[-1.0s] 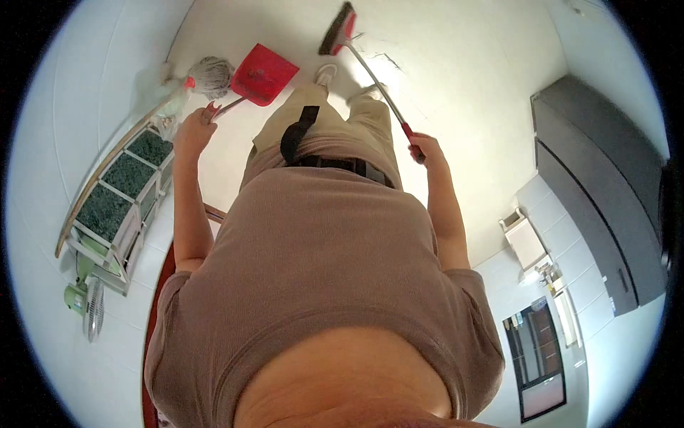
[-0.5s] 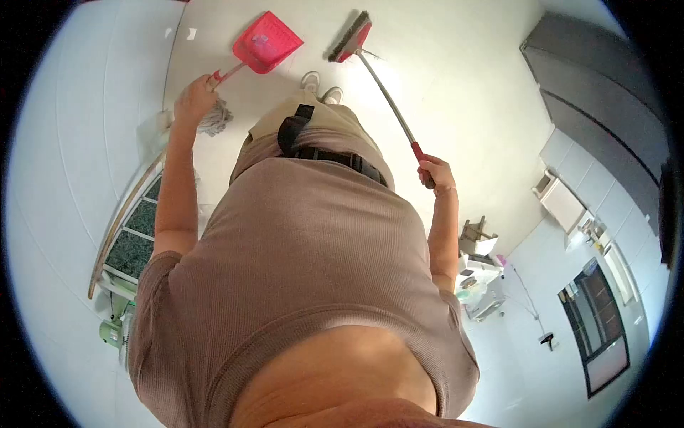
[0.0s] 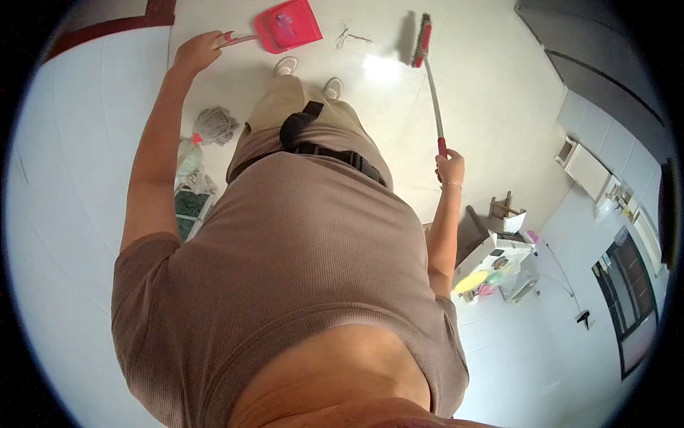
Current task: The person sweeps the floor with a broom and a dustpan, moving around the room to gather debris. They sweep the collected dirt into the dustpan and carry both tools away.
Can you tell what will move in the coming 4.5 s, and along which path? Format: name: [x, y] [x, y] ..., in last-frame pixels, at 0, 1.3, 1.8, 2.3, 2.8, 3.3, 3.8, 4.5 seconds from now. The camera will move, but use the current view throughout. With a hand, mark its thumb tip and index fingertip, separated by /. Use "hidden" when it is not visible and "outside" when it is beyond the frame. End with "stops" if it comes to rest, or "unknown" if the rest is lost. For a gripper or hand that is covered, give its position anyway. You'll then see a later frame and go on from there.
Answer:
red long-handled dustpan: [286, 27] [247, 22] [233, 24] [219, 35] [202, 44] [193, 57] [192, 62] [207, 64]
red broom with metal handle: [422, 41] [316, 6] [273, 16] [320, 9] [210, 32] outside [195, 39] outside
left hand: [215, 46]/[219, 34] [202, 28]/[215, 19] [193, 35]/[205, 24] [165, 58]/[174, 45] [164, 64]/[171, 51] [148, 93]/[152, 83] [151, 91]/[153, 80] [156, 111]/[155, 100]
right hand: [440, 156]/[442, 149] [372, 122]/[376, 117] [313, 105]/[318, 100] [347, 103]/[353, 108] [304, 99]/[306, 94] [322, 70]/[328, 68] [286, 95]/[291, 90] [343, 34]/[346, 36]

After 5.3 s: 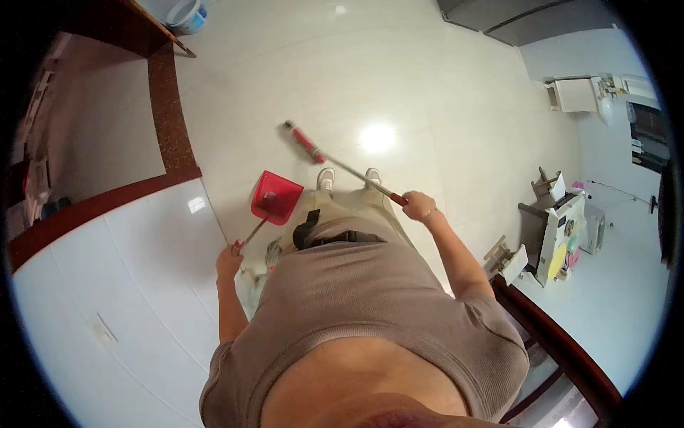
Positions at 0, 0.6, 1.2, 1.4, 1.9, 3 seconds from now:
red long-handled dustpan: [275, 198] [275, 197] [278, 179] [284, 160] [302, 110] [313, 30]
red broom with metal handle: [306, 143] [324, 143] [244, 152] [229, 142] outside outside
left hand: [240, 252]/[235, 244] [242, 249]/[240, 242] [255, 205]/[253, 200] [252, 205]/[247, 200] [278, 193]/[273, 194] [291, 73]/[282, 75]
right hand: [406, 202]/[404, 200] [374, 203]/[375, 203] [344, 177]/[345, 174] [366, 149]/[360, 143] [424, 27]/[425, 27] [439, 15]/[439, 17]

